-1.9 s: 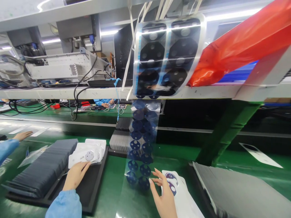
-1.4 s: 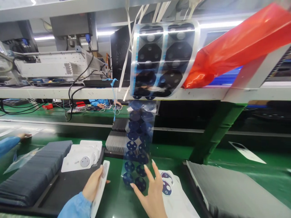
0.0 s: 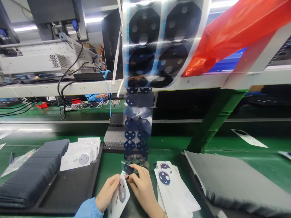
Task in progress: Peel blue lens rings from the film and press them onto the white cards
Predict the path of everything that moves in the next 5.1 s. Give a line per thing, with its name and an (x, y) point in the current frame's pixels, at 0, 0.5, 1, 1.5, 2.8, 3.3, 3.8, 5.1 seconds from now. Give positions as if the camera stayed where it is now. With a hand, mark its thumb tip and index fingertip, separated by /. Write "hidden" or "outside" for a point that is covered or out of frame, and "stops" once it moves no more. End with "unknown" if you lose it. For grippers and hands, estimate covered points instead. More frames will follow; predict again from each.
white phone back card: (119, 197) (123, 203) (123, 204) (124, 208) (126, 211) (115, 201) (120, 201) (127, 194)
left hand: (121, 175)/(128, 178) (124, 180)/(129, 189) (123, 181)/(128, 188) (123, 186)/(125, 199) (123, 190)/(123, 200) (117, 178)/(123, 189) (120, 176)/(127, 174) (122, 178)/(121, 172)
right hand: (134, 176)/(130, 181) (135, 177)/(130, 181) (133, 177)/(130, 180) (132, 177)/(127, 176) (132, 176)/(130, 176) (130, 176)/(127, 169) (130, 175)/(128, 171) (128, 176)/(133, 181)

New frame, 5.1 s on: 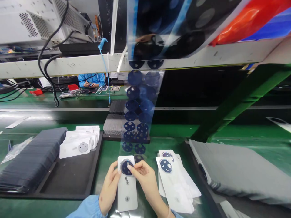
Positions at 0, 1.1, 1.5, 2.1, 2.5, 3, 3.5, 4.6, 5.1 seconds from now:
white phone back card: (127, 183) (128, 184) (128, 185) (128, 185) (128, 187) (127, 184) (126, 188) (130, 183) (165, 167)
blue lens ring: (127, 167) (128, 168) (127, 168) (127, 168) (126, 169) (123, 168) (124, 171) (126, 167) (162, 153)
left hand: (122, 169)/(121, 162) (123, 170)/(122, 163) (122, 171)/(122, 163) (123, 170)/(122, 163) (125, 171)/(123, 166) (125, 172)/(118, 165) (127, 173)/(125, 165) (125, 175)/(124, 161) (110, 166)/(111, 157)
right hand: (129, 166)/(134, 170) (129, 166)/(134, 171) (129, 166)/(133, 171) (129, 166)/(133, 172) (128, 167)/(132, 173) (126, 170)/(130, 164) (127, 168)/(129, 171) (127, 172)/(127, 159) (165, 150)/(164, 147)

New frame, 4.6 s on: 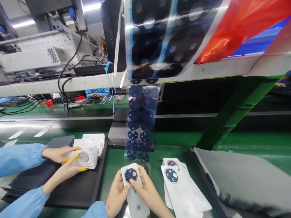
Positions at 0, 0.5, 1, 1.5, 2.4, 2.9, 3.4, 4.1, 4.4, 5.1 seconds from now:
clear film strip with blue rings: (140, 128) (140, 128) (140, 128) (140, 128) (139, 132) (142, 126) (148, 124) (148, 122) (146, 123) (142, 123)
white phone back card: (135, 193) (171, 177) (171, 177) (171, 176) (183, 188) stops
blue lens ring: (131, 175) (167, 161) (172, 169) (172, 169) (174, 172) stops
white phone back card: hidden (75, 165) (75, 165) (74, 167) (98, 178) (119, 198) (122, 207) (125, 203) (124, 201) (120, 202)
blue lens ring: (144, 168) (144, 168) (144, 168) (144, 168) (144, 171) (142, 166) (141, 160) (140, 161) (137, 162) (140, 165)
left hand: (130, 182)/(128, 168) (115, 172)/(116, 163) (80, 175)/(88, 156) (82, 170)/(87, 156) (88, 165)/(86, 164) (116, 165)/(121, 164) (127, 172)/(124, 175) (122, 166)/(123, 170) (123, 167)/(124, 170) (121, 168)/(122, 172)
right hand: (132, 178)/(132, 165) (169, 158)/(168, 155) (171, 159)/(178, 155) (164, 160)/(168, 155) (143, 175)/(149, 158) (143, 171)/(146, 160) (146, 169)/(150, 160) (145, 173)/(147, 162) (144, 173)/(146, 162) (141, 174)/(144, 164)

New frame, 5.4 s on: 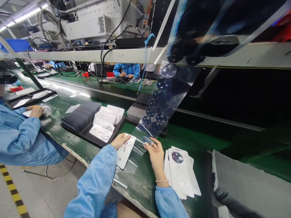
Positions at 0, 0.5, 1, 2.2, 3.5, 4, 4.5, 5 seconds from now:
white phone back card: (124, 151) (124, 150) (126, 153) (130, 143) (131, 144) (141, 152) stops
blue lens ring: (147, 140) (147, 140) (147, 139) (147, 139) (146, 154) (142, 147) stops
left hand: (130, 135)/(131, 138) (131, 135)/(130, 139) (132, 136)/(132, 139) (137, 133)/(138, 135) (133, 129)/(135, 131) (138, 136)/(140, 140) (141, 136)/(144, 139) (141, 138)/(146, 138)
right hand: (146, 143)/(151, 139) (148, 141)/(151, 138) (147, 142)/(152, 135) (146, 143)/(148, 134) (151, 146)/(150, 152) (145, 143)/(147, 145) stops

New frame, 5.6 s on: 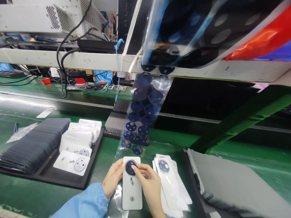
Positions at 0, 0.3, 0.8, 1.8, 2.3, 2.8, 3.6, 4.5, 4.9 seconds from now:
clear film strip with blue rings: (142, 117) (142, 117) (142, 117) (142, 117) (142, 117) (142, 117) (142, 117) (142, 117) (149, 122)
white phone back card: (132, 183) (132, 183) (130, 184) (131, 180) (134, 187) (159, 179) (168, 185) stops
blue lens ring: (131, 168) (131, 167) (130, 167) (130, 165) (133, 170) (158, 163) (162, 168) stops
white phone back card: (72, 163) (72, 163) (72, 163) (72, 163) (72, 163) (72, 163) (67, 164) (110, 181) (112, 186)
blue lens ring: (126, 144) (126, 144) (126, 144) (126, 144) (126, 144) (126, 144) (126, 144) (126, 144) (133, 169)
left hand: (128, 163)/(133, 159) (128, 163)/(133, 159) (129, 165)/(131, 160) (127, 162)/(129, 157) (131, 169)/(134, 163) (105, 160)/(111, 153) (81, 155)/(80, 154) (119, 158)/(119, 162) (122, 169)/(125, 168)
right hand: (133, 167)/(135, 167) (133, 166)/(135, 167) (133, 167)/(134, 168) (131, 168)/(135, 160) (135, 164)/(138, 168) (162, 158)/(160, 157) (150, 159)/(155, 151) (137, 165)/(155, 152) (133, 167)/(134, 156)

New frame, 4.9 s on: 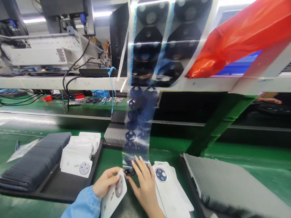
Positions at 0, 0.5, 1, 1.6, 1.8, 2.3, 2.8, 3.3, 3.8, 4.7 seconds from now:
white phone back card: (114, 195) (116, 193) (114, 181) (127, 188) (129, 190) (129, 190) (130, 190) (129, 191) stops
blue lens ring: (128, 170) (128, 174) (135, 173) (129, 177) stops
left hand: (121, 176)/(124, 176) (121, 175)/(125, 174) (112, 162)/(113, 160) (123, 171)/(125, 166) (125, 174)/(129, 167) stops
right hand: (133, 175)/(132, 163) (130, 180)/(129, 179) (134, 175)/(136, 173) (130, 176)/(132, 179) (130, 176)/(132, 179) stops

